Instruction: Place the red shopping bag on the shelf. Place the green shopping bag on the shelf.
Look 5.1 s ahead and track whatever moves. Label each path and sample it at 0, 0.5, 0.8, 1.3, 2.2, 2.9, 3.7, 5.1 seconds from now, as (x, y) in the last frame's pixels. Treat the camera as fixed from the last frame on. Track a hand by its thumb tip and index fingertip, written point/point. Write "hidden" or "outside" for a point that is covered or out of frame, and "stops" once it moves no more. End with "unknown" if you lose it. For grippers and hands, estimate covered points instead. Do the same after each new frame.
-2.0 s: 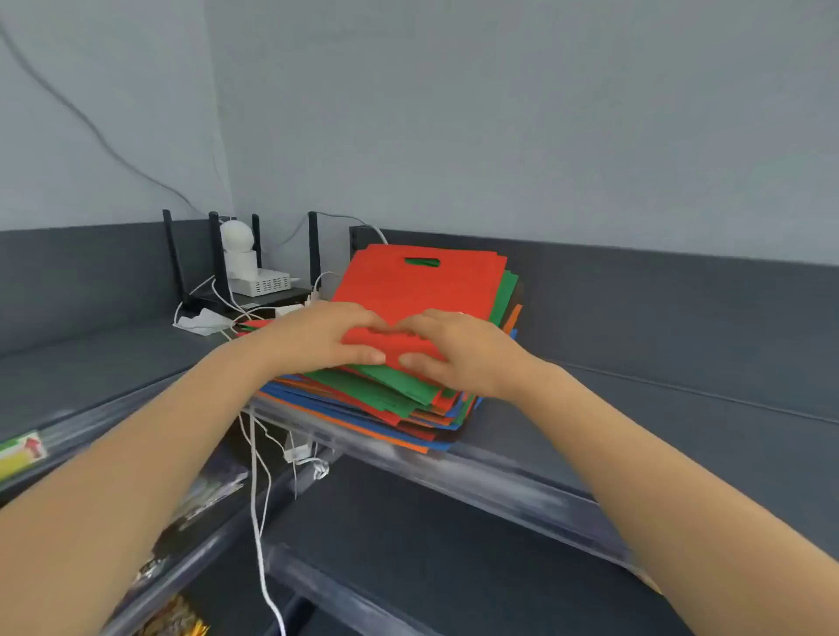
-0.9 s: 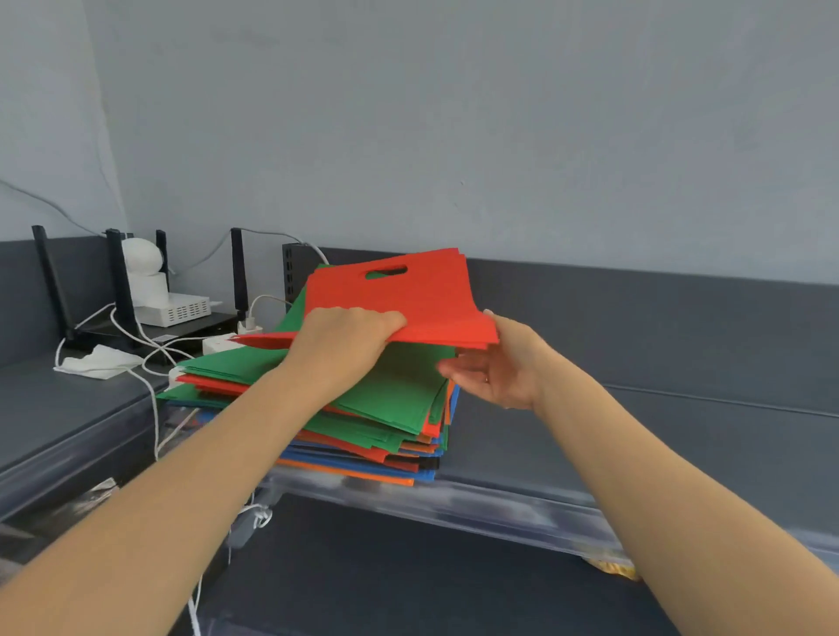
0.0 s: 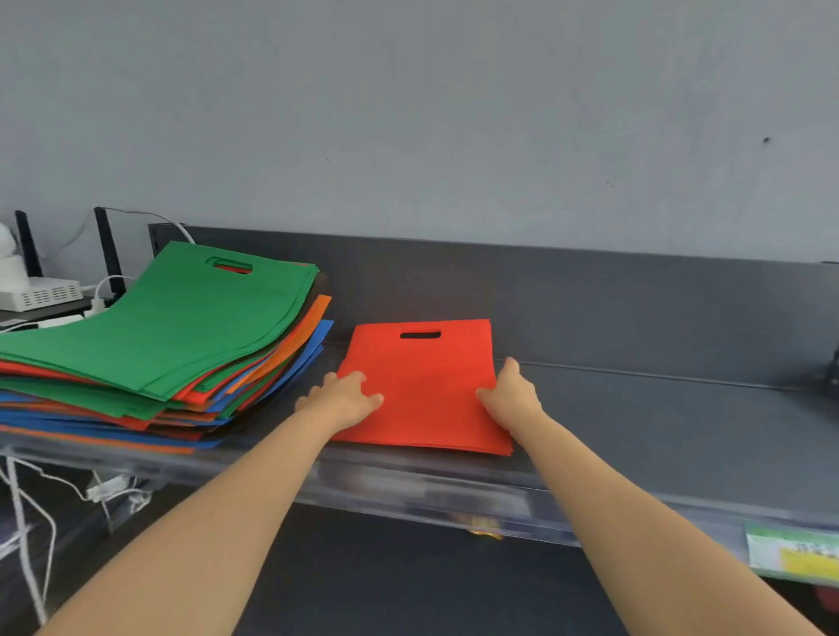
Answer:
red shopping bag: (422, 384) (401, 401) (367, 396) stops
green shopping bag: (177, 319) (177, 319) (177, 319) (214, 297) (222, 292) (251, 314) (530, 334) (562, 411)
left hand: (382, 394)/(362, 375) (346, 407)/(340, 391) (351, 385)/(348, 377) (143, 350)/(161, 349) (150, 339)/(157, 308) (239, 396)/(223, 373) (440, 354)/(418, 339) (541, 409)/(529, 397)
right hand: (482, 392)/(498, 379) (451, 413)/(462, 415) (400, 392)/(412, 377) (138, 359)/(157, 358) (219, 341)/(210, 328) (268, 364)/(266, 378) (633, 387)/(616, 365) (618, 418)/(608, 400)

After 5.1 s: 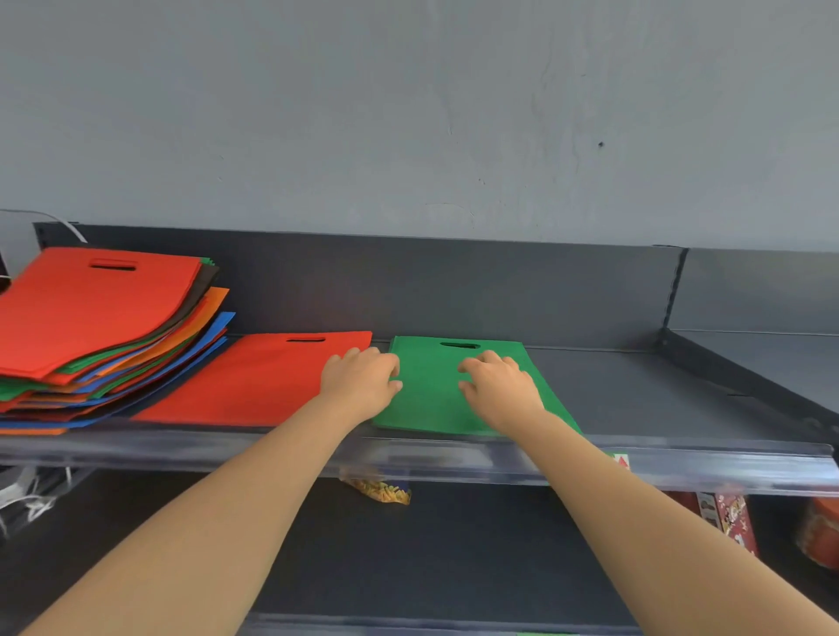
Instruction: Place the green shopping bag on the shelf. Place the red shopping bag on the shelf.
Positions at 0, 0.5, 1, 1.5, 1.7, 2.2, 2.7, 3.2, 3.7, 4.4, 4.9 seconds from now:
red shopping bag: (81, 308) (81, 308) (144, 307) (148, 302) (143, 300) (142, 299) (124, 304) (132, 309) (174, 296) (382, 344) (314, 353)
left hand: (400, 373)/(394, 365) (189, 308)/(200, 305) (15, 378)/(47, 343) (8, 354)/(45, 340) (11, 356)/(45, 338) (23, 333)/(31, 334) (19, 361)/(42, 319) (13, 345)/(25, 352) (43, 310)/(83, 310) (284, 370)/(271, 358) (190, 365)/(205, 355)
right hand: (464, 376)/(463, 364) (226, 328)/(229, 312) (89, 354)/(66, 338) (80, 343)/(58, 337) (65, 345)/(59, 343) (45, 357)/(60, 331) (78, 325)/(63, 323) (94, 322)/(96, 340) (166, 318)/(150, 299) (460, 360)/(450, 339) (361, 348)/(373, 346)

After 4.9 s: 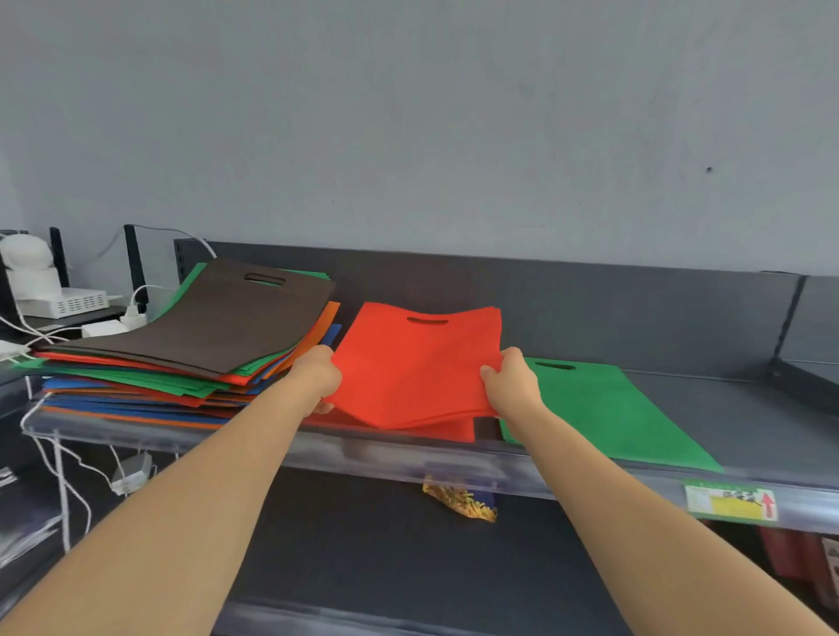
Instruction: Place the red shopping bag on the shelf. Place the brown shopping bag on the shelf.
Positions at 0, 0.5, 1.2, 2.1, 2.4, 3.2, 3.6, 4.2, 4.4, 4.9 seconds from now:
red shopping bag: (417, 367) (392, 380) (388, 385) (377, 387) stops
brown shopping bag: (223, 319) (223, 319) (223, 319) (223, 319) (235, 310) (232, 307) (226, 301) (240, 306) (240, 318) (309, 301)
left hand: (332, 374)/(339, 365) (323, 385)/(322, 380) (327, 398)/(326, 401) (176, 365)/(189, 343) (180, 371)/(193, 347) (193, 365)/(205, 347) (192, 328)/(180, 342) (225, 332)/(224, 332) (280, 364)/(262, 359) (313, 328)/(318, 330)
right hand: (487, 366)/(494, 364) (466, 381)/(466, 371) (447, 410)/(450, 412) (202, 365)/(209, 342) (189, 359)/(205, 347) (217, 340)/(224, 348) (200, 347)/(218, 345) (301, 320)/(293, 342) (316, 351)/(312, 358) (378, 340)/(366, 321)

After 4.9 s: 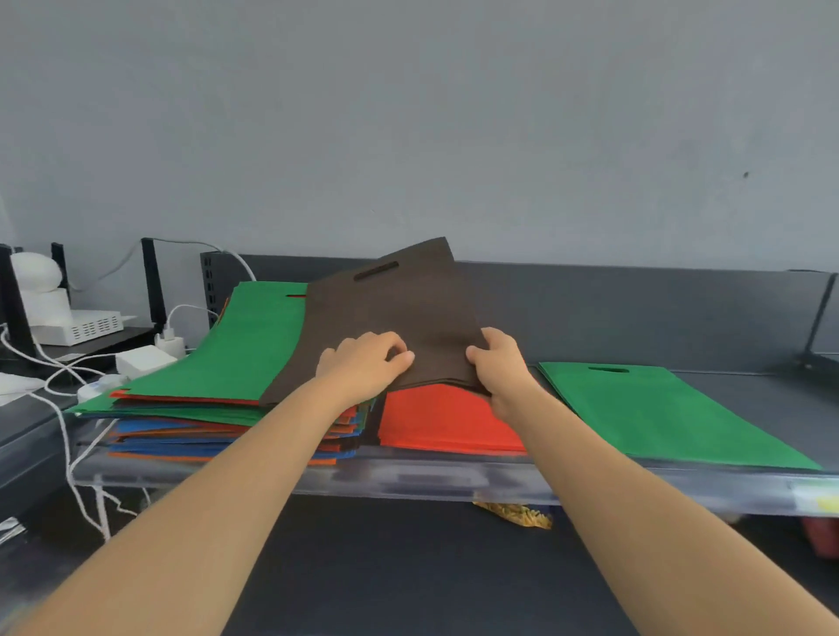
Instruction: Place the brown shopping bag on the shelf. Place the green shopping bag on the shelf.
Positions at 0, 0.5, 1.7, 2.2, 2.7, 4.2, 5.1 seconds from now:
brown shopping bag: (387, 319) (647, 366) (727, 420) (714, 416) (761, 402) stops
green shopping bag: (243, 344) (243, 344) (243, 344) (243, 344) (243, 344) (292, 321) (301, 345)
left hand: (410, 348)/(405, 350) (615, 387)/(581, 358) (768, 414)/(741, 389) (805, 406)/(783, 403) (580, 393)/(564, 390) (278, 347)/(263, 351) (346, 377)/(337, 387)
right hand: (470, 357)/(454, 338) (813, 393)/(794, 369) outside outside/(837, 416) (631, 390)/(614, 380) (346, 348)/(341, 338) (371, 365)/(364, 380)

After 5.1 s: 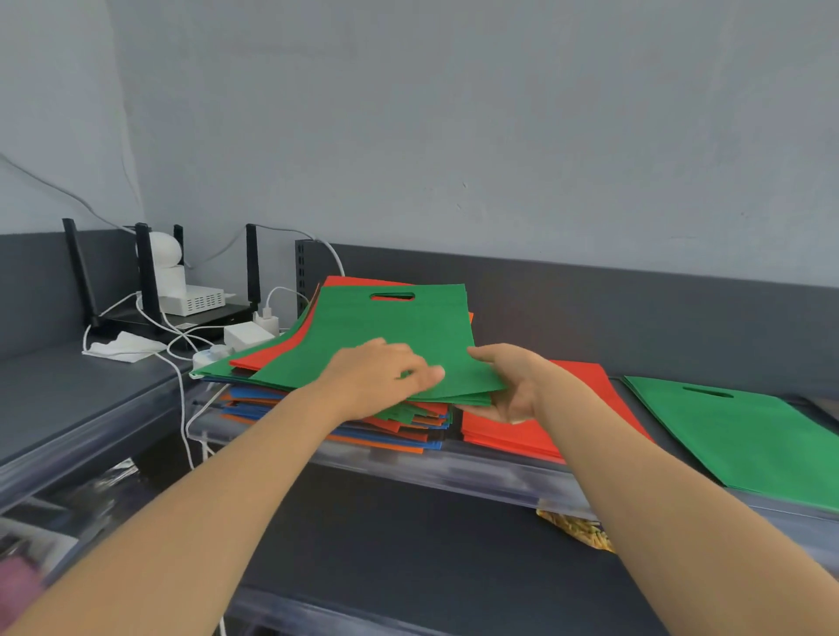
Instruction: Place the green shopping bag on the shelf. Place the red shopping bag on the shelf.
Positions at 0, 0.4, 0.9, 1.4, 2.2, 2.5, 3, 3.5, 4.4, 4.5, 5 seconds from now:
green shopping bag: (380, 334) (436, 317) (718, 335) (753, 422) (730, 438) (720, 436) (743, 436) stops
red shopping bag: (278, 346) (278, 346) (278, 346) (278, 346) (278, 346) (278, 346) (278, 346) (358, 327) (399, 319) (431, 335) (555, 331)
left hand: (442, 369)/(427, 378) (457, 348)/(453, 351) (645, 367)/(601, 377) (719, 426)/(721, 401) (708, 460)/(694, 427) (710, 450)/(702, 419) (603, 371)/(596, 364) (350, 390)/(357, 365) (427, 337)/(421, 337) (436, 362)/(440, 372) (504, 346)/(486, 342)
right hand: (460, 360)/(450, 374) (512, 365)/(499, 344) outside/(836, 373) outside outside outside (631, 396)/(608, 369) (389, 390)/(389, 370) (503, 323)/(486, 353) (506, 351)/(495, 361) (655, 370)/(645, 350)

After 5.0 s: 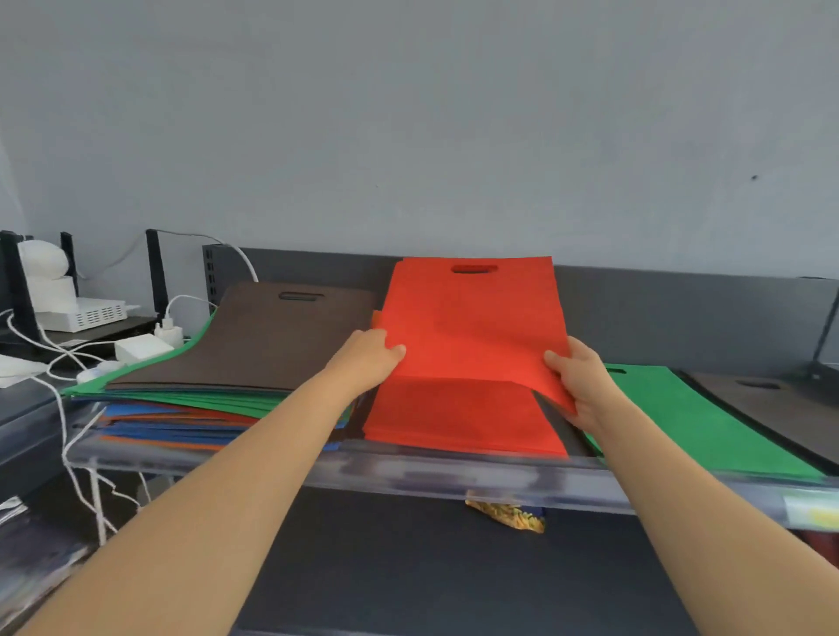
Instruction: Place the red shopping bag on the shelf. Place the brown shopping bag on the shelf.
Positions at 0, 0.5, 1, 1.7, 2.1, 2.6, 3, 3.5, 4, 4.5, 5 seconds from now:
red shopping bag: (472, 325) (453, 395) (455, 398) (460, 398) (479, 396) stops
brown shopping bag: (269, 338) (269, 338) (269, 338) (269, 338) (269, 338) (269, 338) (265, 331) (266, 324) (270, 321) (271, 318) (275, 338)
left hand: (401, 343)/(389, 340) (383, 390)/(395, 374) (390, 400)/(388, 388) (393, 412)/(393, 395) (409, 384)/(421, 378) (266, 375)/(272, 362) (240, 377)/(250, 375) (253, 379)/(259, 359) (251, 341)/(210, 362) (277, 346)/(265, 342) (319, 383)/(312, 394)
right hand: (542, 356)/(532, 338) (520, 386)/(533, 362) (536, 396)/(523, 382) (489, 416)/(494, 408) (453, 388)/(448, 379) (305, 370)/(301, 355) (270, 392)/(278, 378) (299, 354)/(293, 357) (304, 369)/(293, 317) (316, 342)/(294, 329) (356, 339)/(333, 360)

